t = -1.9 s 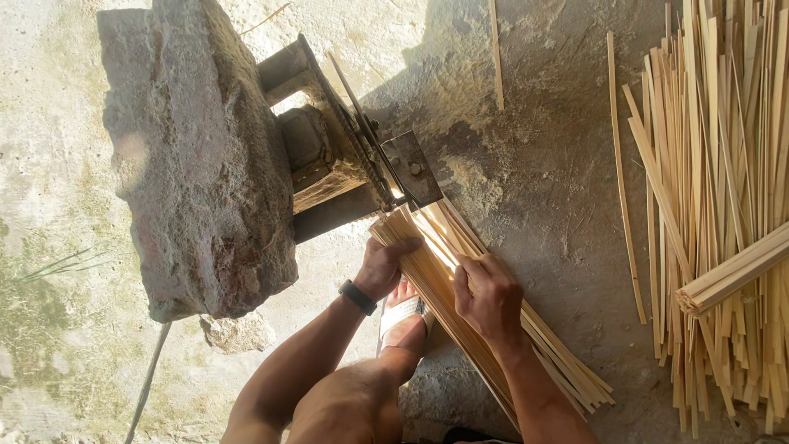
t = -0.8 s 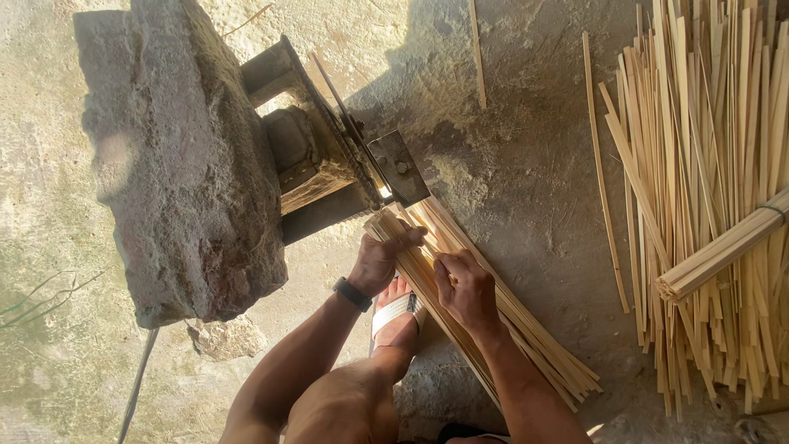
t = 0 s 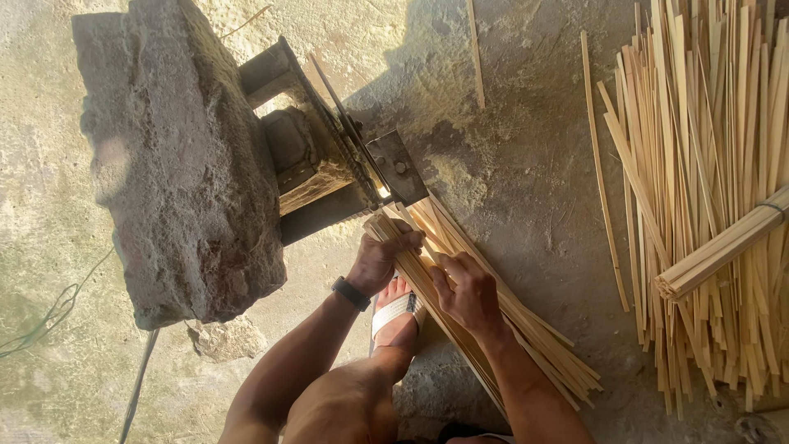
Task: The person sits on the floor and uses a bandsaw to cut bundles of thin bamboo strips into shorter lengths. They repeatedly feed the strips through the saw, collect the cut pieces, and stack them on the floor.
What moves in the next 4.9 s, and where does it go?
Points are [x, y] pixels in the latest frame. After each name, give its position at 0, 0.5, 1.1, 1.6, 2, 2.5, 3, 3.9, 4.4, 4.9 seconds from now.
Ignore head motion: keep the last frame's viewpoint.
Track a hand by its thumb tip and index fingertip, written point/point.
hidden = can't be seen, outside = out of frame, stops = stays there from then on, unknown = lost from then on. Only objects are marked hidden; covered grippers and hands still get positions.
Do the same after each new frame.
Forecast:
right hand: [433, 266]/[437, 256] [418, 236]/[420, 225] [426, 244]/[429, 236] [446, 273]/[455, 254] [419, 233]/[421, 224] [439, 270]/[441, 261] [420, 237]/[424, 228] [416, 235]/[420, 226] [434, 250]/[438, 243] [446, 270]/[456, 255]

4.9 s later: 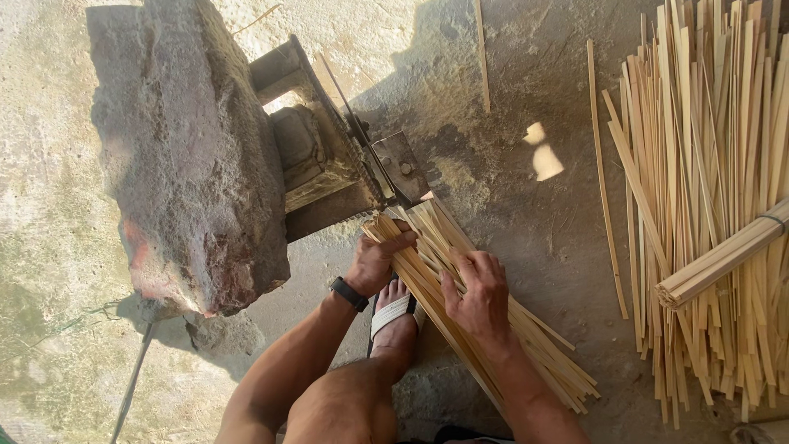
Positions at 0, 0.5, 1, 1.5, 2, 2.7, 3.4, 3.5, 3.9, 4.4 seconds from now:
right hand: [447, 270]/[458, 256] [421, 236]/[422, 229] [435, 252]/[439, 241] [447, 273]/[458, 256] [419, 235]/[421, 227] [421, 234]/[424, 226] [421, 234]/[422, 229] [416, 229]/[417, 224] [434, 268]/[442, 251] [417, 230]/[418, 226]

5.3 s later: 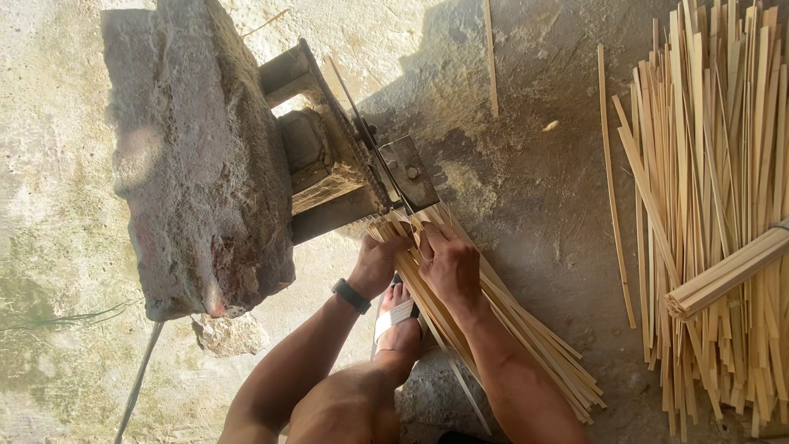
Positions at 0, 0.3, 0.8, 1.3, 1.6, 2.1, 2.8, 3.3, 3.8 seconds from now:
right hand: [420, 245]/[425, 231] [442, 264]/[447, 250] [422, 238]/[424, 231] [440, 281]/[444, 271] [446, 273]/[445, 267] [444, 261]/[448, 263] [437, 274]/[442, 267] [429, 248]/[432, 238] [428, 248]/[430, 239]

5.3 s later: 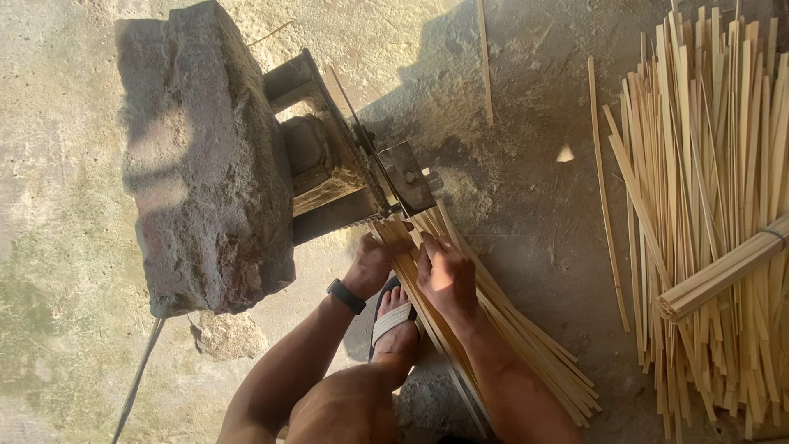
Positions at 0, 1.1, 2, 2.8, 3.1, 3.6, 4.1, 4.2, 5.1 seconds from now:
right hand: [424, 254]/[426, 235] [442, 272]/[448, 254] [429, 273]/[434, 265] [431, 270]/[433, 262] [419, 241]/[422, 234] [432, 266]/[435, 262] [439, 257]/[440, 249] [439, 275]/[447, 256] [421, 242]/[426, 237]

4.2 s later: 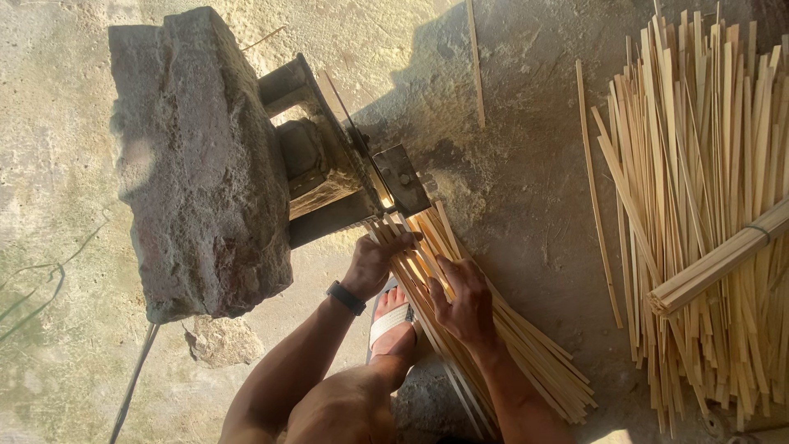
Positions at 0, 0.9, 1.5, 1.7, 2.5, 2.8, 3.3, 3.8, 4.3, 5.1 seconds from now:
bundle of thin bamboo strips: [430, 314] [433, 316] [430, 316] [432, 319] [445, 315] [445, 316] [439, 319] [444, 317] [436, 317] [447, 302]
right hand: [437, 277]/[445, 257] [419, 244]/[423, 240] [416, 244]/[417, 230] [442, 266]/[443, 249] [442, 278]/[451, 261] [434, 258]/[436, 250] [444, 271]/[451, 256] [414, 240]/[417, 232] [435, 263]/[437, 255] [434, 266]/[435, 254]

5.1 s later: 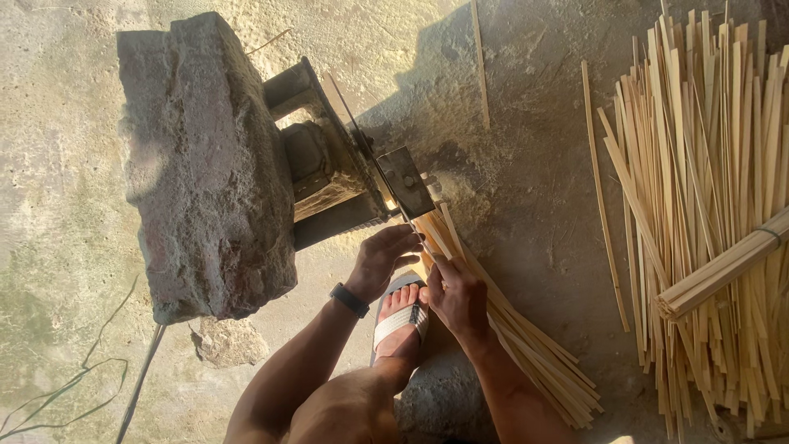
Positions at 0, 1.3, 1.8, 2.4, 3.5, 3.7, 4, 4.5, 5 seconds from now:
bundle of thin bamboo strips: [449, 302] [497, 325] [618, 365] outside [535, 306] [492, 320] [468, 327] [448, 324] [439, 318]
left hand: [408, 240]/[414, 231] [476, 330]/[502, 309] [540, 328]/[577, 316] [628, 322]/[670, 280] [502, 336]/[518, 253] [469, 272]/[458, 239] [438, 261]/[443, 235] [416, 253]/[420, 246] [412, 252]/[420, 244]
right hand: [436, 266]/[436, 254] [538, 352]/[515, 338] [638, 374]/[640, 342] [747, 310]/[764, 274] [523, 323]/[532, 302] [474, 332]/[492, 307] [461, 300]/[469, 276] [462, 282]/[460, 273] [425, 237]/[427, 227]

